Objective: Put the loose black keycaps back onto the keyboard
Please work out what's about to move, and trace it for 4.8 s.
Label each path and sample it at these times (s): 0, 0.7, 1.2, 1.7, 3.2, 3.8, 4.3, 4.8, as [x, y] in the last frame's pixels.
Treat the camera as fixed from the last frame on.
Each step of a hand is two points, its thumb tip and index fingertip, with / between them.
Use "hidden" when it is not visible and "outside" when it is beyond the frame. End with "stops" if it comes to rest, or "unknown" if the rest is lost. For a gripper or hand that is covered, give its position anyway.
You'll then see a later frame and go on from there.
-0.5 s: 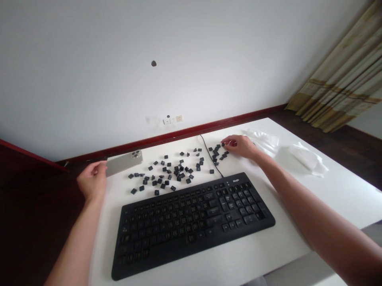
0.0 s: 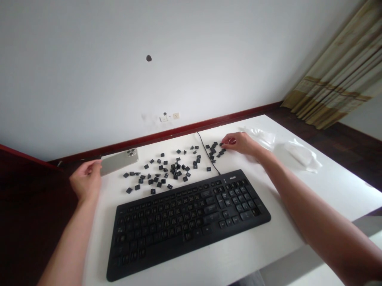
black keycap: hidden hidden hidden hidden hidden [215, 160] [219, 156] [260, 180]
right hand: [222, 146]/[223, 145] [221, 154]/[219, 152] [219, 158]/[220, 158] [219, 153]/[219, 153] [216, 161]/[214, 161] [217, 162]/[214, 160] [219, 154]/[217, 152] [259, 178]/[260, 177]

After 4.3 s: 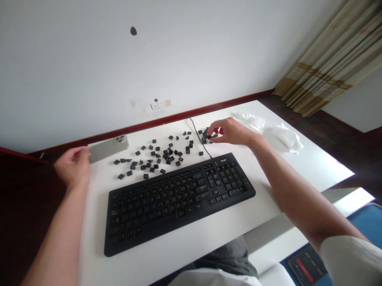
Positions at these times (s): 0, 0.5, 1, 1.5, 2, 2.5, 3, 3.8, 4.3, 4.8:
black pen-shaped prying tool: [245, 133] [245, 133] [245, 133] [245, 133] [244, 133] [288, 164] [283, 169] [267, 173] [280, 174] [279, 177]
black keycap: [211, 141] [249, 162] [253, 164] stops
black keycap: hidden hidden [260, 153] [260, 154] [254, 137] [274, 154] stops
right hand: [211, 139]/[209, 137] [247, 160]/[248, 160] [265, 169]/[264, 167] [263, 148]/[260, 148] [248, 138]/[251, 138] [267, 170]/[257, 164] [263, 179]/[254, 173] [257, 185]/[246, 181] [262, 181]/[252, 173] [260, 183]/[249, 175]

